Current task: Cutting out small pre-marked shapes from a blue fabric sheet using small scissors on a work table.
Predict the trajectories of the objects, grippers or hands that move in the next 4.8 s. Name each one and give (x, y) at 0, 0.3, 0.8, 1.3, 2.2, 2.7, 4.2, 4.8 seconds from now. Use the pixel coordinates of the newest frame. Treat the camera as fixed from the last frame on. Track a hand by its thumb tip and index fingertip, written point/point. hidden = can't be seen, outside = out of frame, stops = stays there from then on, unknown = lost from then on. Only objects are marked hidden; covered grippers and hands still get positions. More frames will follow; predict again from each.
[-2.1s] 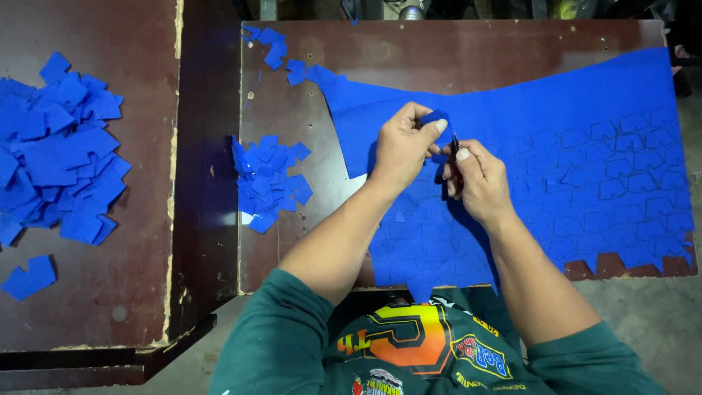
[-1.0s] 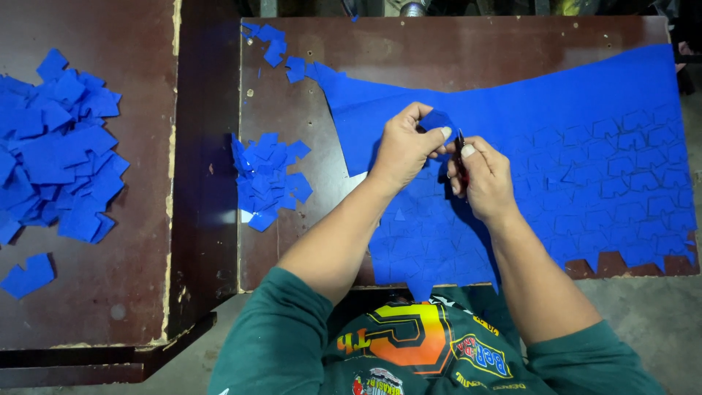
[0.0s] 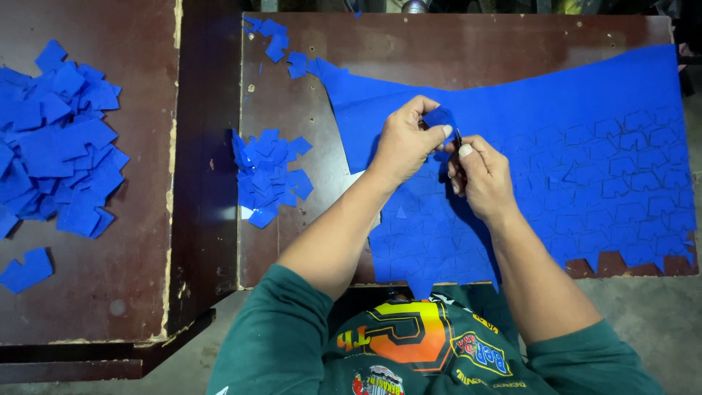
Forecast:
small red-handled thread snips: (458, 158) (459, 158) (459, 158) (461, 158) (488, 153) (478, 160) (458, 154) (454, 155)
small notched blue fabric piece: (442, 121) (444, 122) (445, 125) (448, 129) (462, 151) (454, 127) stops
left hand: (448, 128)/(448, 114) (449, 131)/(449, 117) (449, 135)/(450, 120) (450, 141)/(452, 125) (458, 164)/(460, 139) (442, 130)/(445, 123) stops
right hand: (463, 148)/(447, 150) (463, 148)/(447, 150) (465, 147)/(448, 149) (465, 148)/(448, 149) (473, 145)/(480, 136) (489, 138)/(467, 130) (460, 145)/(447, 150) (455, 147)/(444, 152)

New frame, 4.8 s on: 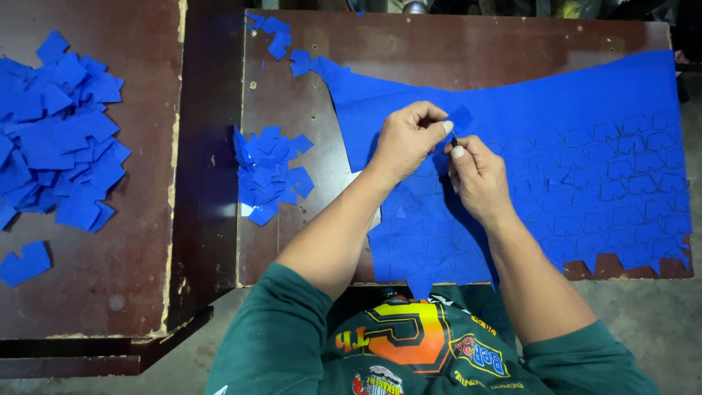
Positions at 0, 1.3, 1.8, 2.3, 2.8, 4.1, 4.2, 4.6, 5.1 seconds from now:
left hand: (446, 128)/(451, 119) (453, 126)/(447, 129) (455, 129)/(449, 131) (454, 129)/(451, 134) (455, 129)/(450, 133) (453, 130)/(449, 136) stops

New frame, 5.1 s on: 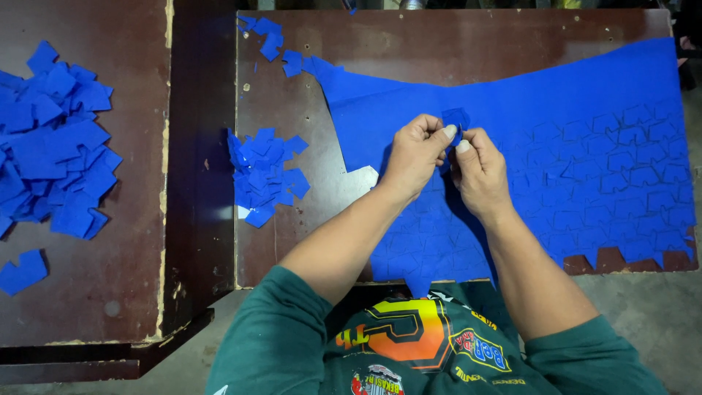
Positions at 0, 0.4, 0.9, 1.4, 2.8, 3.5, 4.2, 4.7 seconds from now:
small red-handled thread snips: (457, 153) (456, 153) (473, 145) (459, 160) (453, 148) (453, 150) (467, 143) (472, 153)
small notched blue fabric piece: (454, 124) (453, 123) (457, 136) (437, 124) (444, 129) (447, 129) (447, 139) (452, 147)
left hand: (451, 128)/(448, 135) (450, 127)/(447, 134) (451, 135)/(452, 120) (427, 119)/(425, 108) (438, 126)/(439, 121) (444, 130)/(445, 127) (442, 131)/(445, 128) (446, 143)/(449, 124)
right hand: (464, 141)/(451, 146) (463, 140)/(449, 144) (455, 147)/(459, 141) (462, 147)/(451, 130) (456, 143)/(442, 145) (457, 142)/(445, 146) (471, 135)/(457, 135) (455, 149)/(464, 125)

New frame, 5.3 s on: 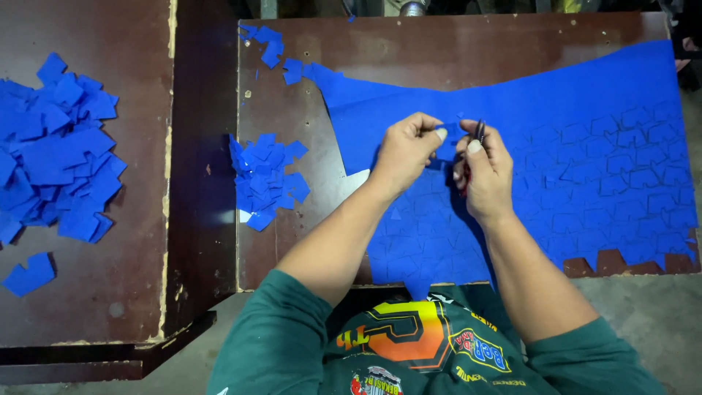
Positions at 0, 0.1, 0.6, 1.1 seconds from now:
small red-handled thread snips: (472, 153) (465, 155) (454, 154) (452, 156)
left hand: (443, 133)/(444, 129) (435, 126)/(437, 123) stops
right hand: (472, 141)/(465, 125) (467, 143)/(454, 128) (456, 148)/(442, 147) (452, 145)/(439, 155)

